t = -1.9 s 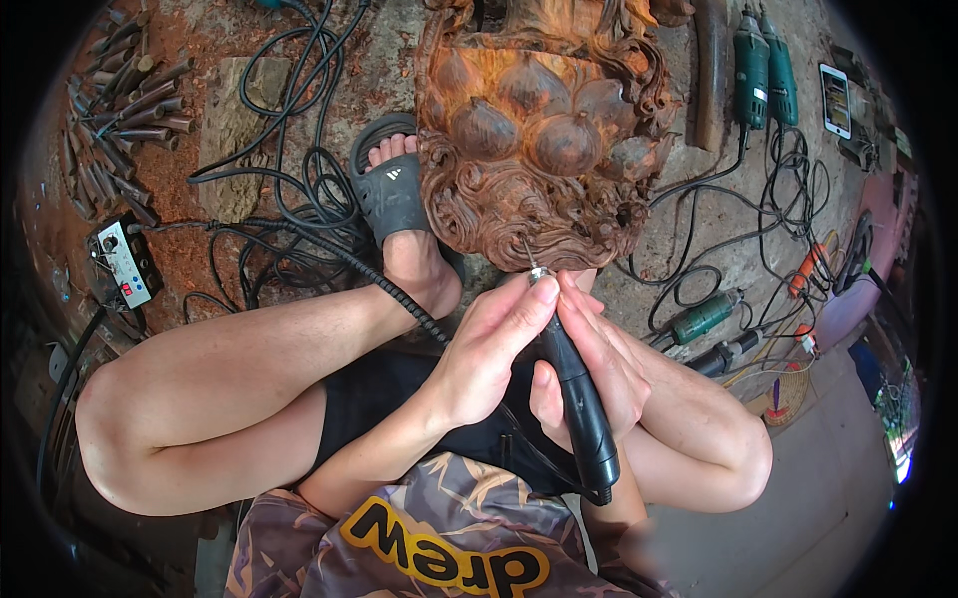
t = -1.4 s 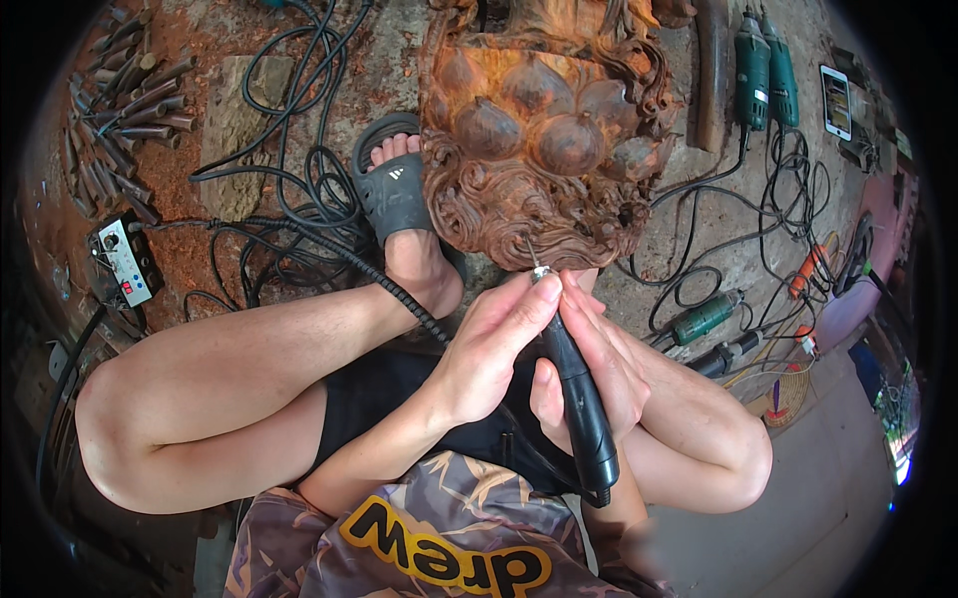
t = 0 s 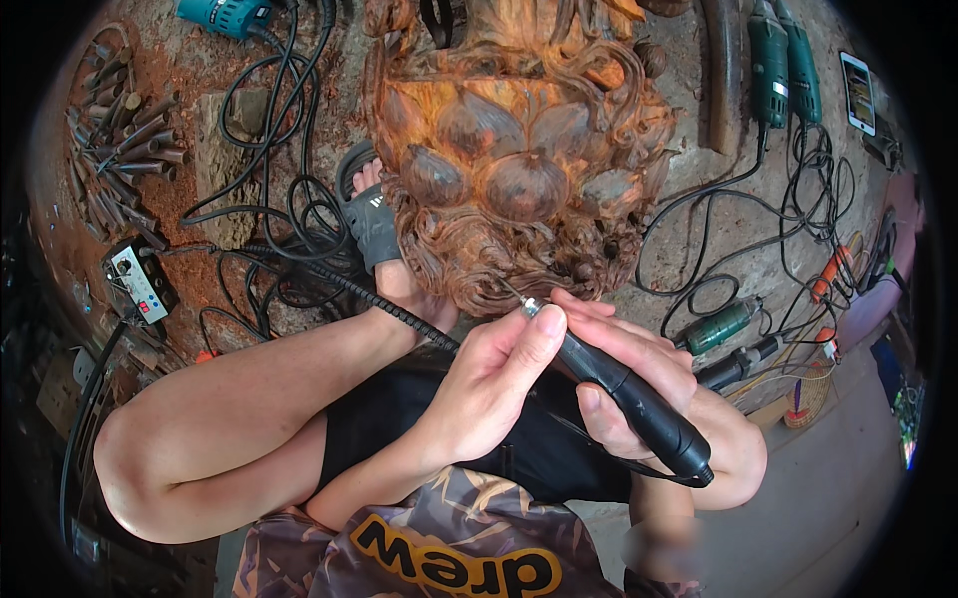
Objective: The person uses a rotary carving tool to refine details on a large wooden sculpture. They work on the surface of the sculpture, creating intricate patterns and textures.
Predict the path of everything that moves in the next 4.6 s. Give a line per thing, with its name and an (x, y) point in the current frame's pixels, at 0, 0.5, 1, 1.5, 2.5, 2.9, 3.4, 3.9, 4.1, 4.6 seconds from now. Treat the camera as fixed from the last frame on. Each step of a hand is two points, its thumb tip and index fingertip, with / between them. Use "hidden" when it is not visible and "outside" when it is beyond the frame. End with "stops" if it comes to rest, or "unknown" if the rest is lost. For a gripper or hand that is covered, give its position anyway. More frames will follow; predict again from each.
black rotary carving tool: (624, 390) (625, 394) (613, 426) (539, 447) (549, 442) (551, 438) (558, 443) (579, 426) (582, 422) (583, 416)
left hand: (548, 310)/(602, 326) (545, 307)/(604, 322) (569, 344)/(606, 346) (501, 329)/(551, 342) (518, 328)/(560, 345) (514, 321)/(554, 340) (521, 331)/(559, 349) (538, 315)/(579, 331) stops
right hand: (569, 383)/(567, 310) (569, 383)/(567, 310) (565, 425)/(578, 343) (487, 414)/(523, 351) (497, 412)/(532, 349) (502, 406)/(533, 340) (507, 416)/(541, 349) (525, 399)/(556, 334) (530, 398)/(557, 333) (532, 389)/(556, 328)

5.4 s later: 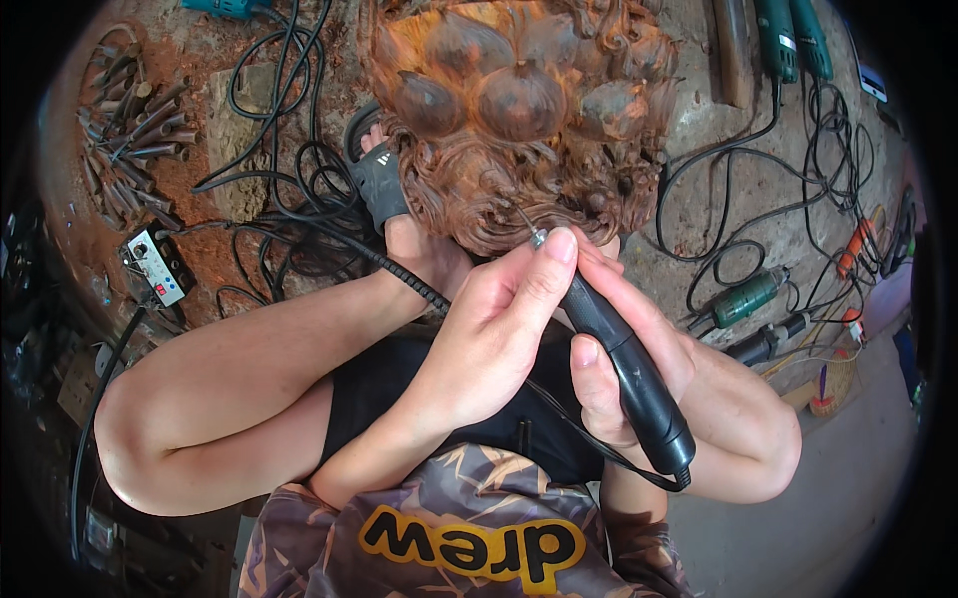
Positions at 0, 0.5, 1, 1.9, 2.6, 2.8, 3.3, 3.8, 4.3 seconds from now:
black rotary carving tool: (620, 351) (619, 355) (661, 426) (650, 510) (680, 396) (612, 376) (596, 367) (573, 340) (569, 336)
large carved wooden sculpture: (516, 105) (516, 105) (516, 105) outside (488, 77) stops
left hand: (556, 233)/(604, 266) (521, 227)/(578, 242) (583, 282)/(590, 251) (592, 213)/(618, 175) (553, 235)/(593, 218) (546, 259)/(600, 238) (508, 247)/(591, 262) (476, 223)/(553, 245) (475, 217)/(547, 245)
right hand: (555, 332)/(577, 253) (599, 350)/(631, 262) (651, 421)/(690, 347) (638, 526)/(693, 473) (656, 384)/(688, 306) (576, 405)/(616, 352) (537, 354)/(552, 275) (500, 322)/(518, 247) (499, 312)/(510, 235)

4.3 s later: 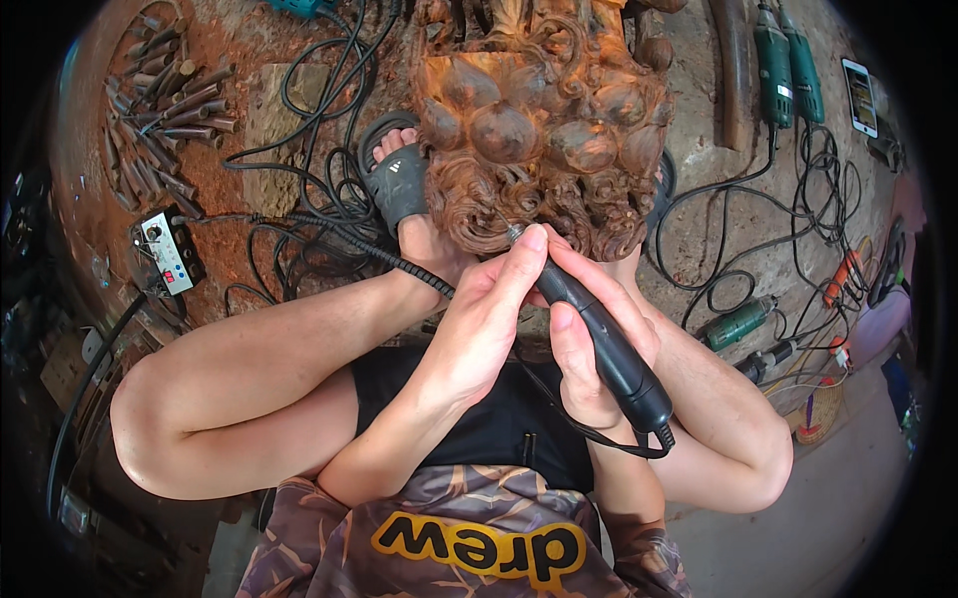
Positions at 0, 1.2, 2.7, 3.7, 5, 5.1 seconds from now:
black rotary carving tool: (599, 332) (607, 319) (632, 298) (633, 303) (615, 322) (618, 321)
left hand: (526, 228)/(579, 258) (529, 217)/(590, 264) (536, 213)/(595, 233) stops
right hand: (542, 309)/(554, 246) (556, 297)/(564, 236) (575, 282)/(570, 218) (578, 288)/(573, 226) (549, 300)/(555, 233) (552, 299)/(556, 233)

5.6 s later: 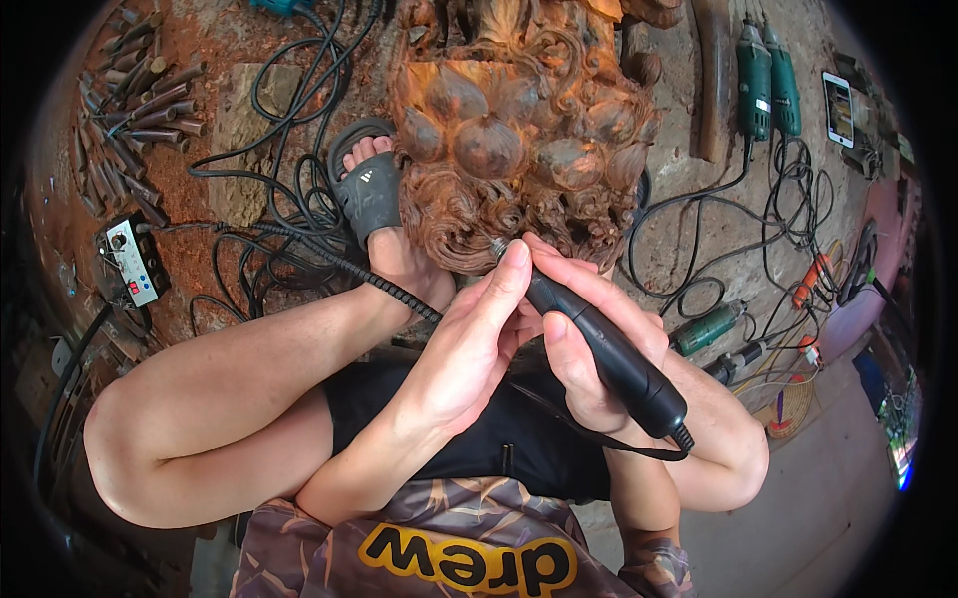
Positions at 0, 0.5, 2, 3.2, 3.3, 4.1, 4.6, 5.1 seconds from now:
black rotary carving tool: (602, 336) (604, 334) (583, 362) (557, 394) (541, 394) (597, 443) (617, 451) (625, 453)
large carved wooden sculpture: (524, 123) (524, 123) (524, 123) (524, 123) (524, 123) outside outside outside
left hand: (504, 238)/(575, 257) (503, 236)/(571, 253) (508, 269)/(576, 277) (499, 279)/(562, 296) (485, 286)/(548, 297) (474, 260)/(425, 175) (511, 246)/(443, 136) (495, 250)/(410, 121)
right hand: (535, 320)/(542, 252) (536, 318)/(539, 253) (532, 347)/(537, 282) (503, 374)/(523, 303) (487, 373)/(512, 309) (571, 421)/(637, 373) (599, 425)/(666, 381) (602, 432)/(656, 380)

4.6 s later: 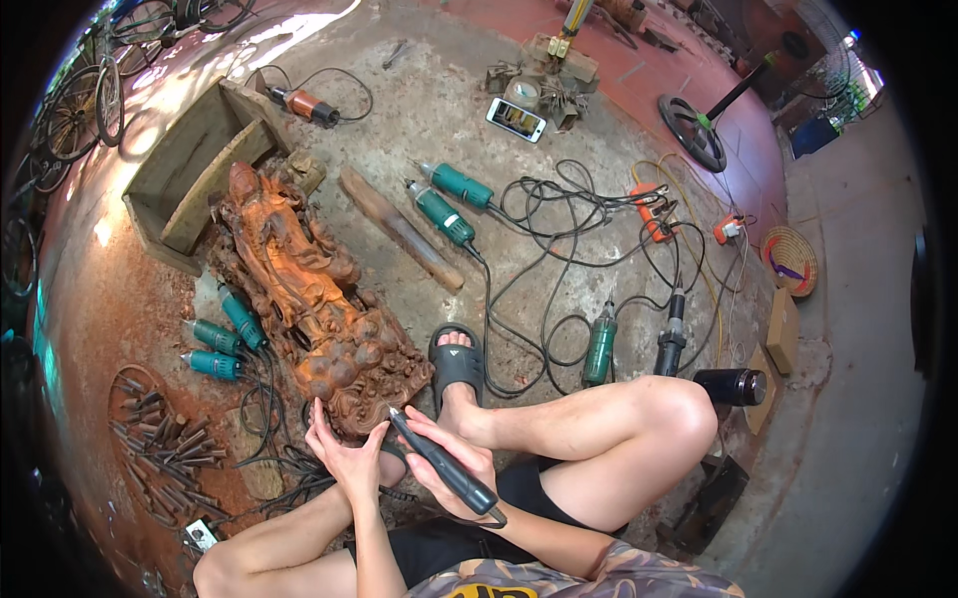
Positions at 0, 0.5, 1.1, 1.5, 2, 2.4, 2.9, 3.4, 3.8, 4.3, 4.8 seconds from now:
black rotary carving tool: (445, 465) (449, 463) (471, 453) (450, 471) (422, 463) (424, 455) (431, 454) (433, 454) (438, 456) (431, 456) (431, 473)
large carved wooden sculpture: (314, 306) (312, 303) (321, 298) (360, 362) stops
left hand: (383, 427)/(316, 400) (375, 433)/(308, 403) (393, 415)/(316, 393) (403, 452)/(445, 442) (385, 423)/(434, 427) (392, 416)/(422, 403) (400, 417)/(429, 408) (398, 418)/(427, 411) (405, 421)/(430, 411) (399, 419)/(427, 412) (400, 428)/(429, 423)
right hand: (411, 457)/(413, 416) (418, 460)/(415, 420) (438, 451)/(440, 407) (427, 477)/(430, 433) (400, 466)/(398, 426) (404, 458)/(403, 420) (408, 457)/(408, 419) (410, 459)/(408, 420) (411, 457)/(414, 420) (405, 458)/(407, 419) (408, 464)/(410, 427)

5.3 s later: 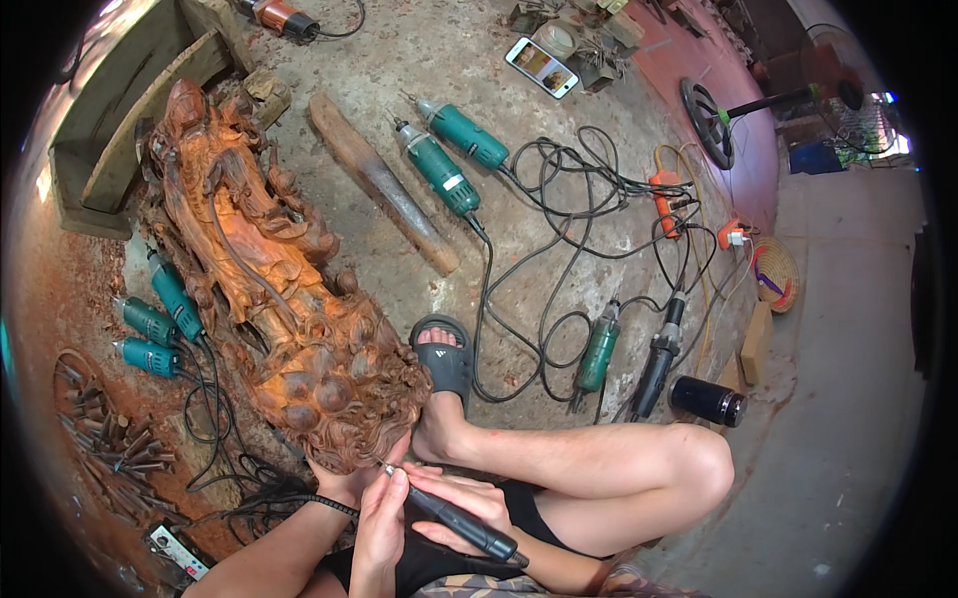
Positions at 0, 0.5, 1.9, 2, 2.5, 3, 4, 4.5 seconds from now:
black rotary carving tool: (457, 519) (472, 497) (456, 495) (456, 494) (455, 490) (440, 520) (431, 532) (428, 536)
left hand: (395, 472)/(419, 459) (413, 469)/(431, 458) (390, 461)/(427, 450) (391, 463)/(427, 450) (395, 458)/(427, 452) (389, 468)/(417, 467) (373, 470)/(404, 470) (373, 472)/(401, 472)
right hand: (417, 518)/(415, 474) (437, 506)/(423, 467) (418, 497)/(407, 460) (420, 499)/(407, 460) (417, 495)/(408, 458) (406, 516)/(403, 479) (401, 524)/(402, 484) (395, 521)/(399, 480)

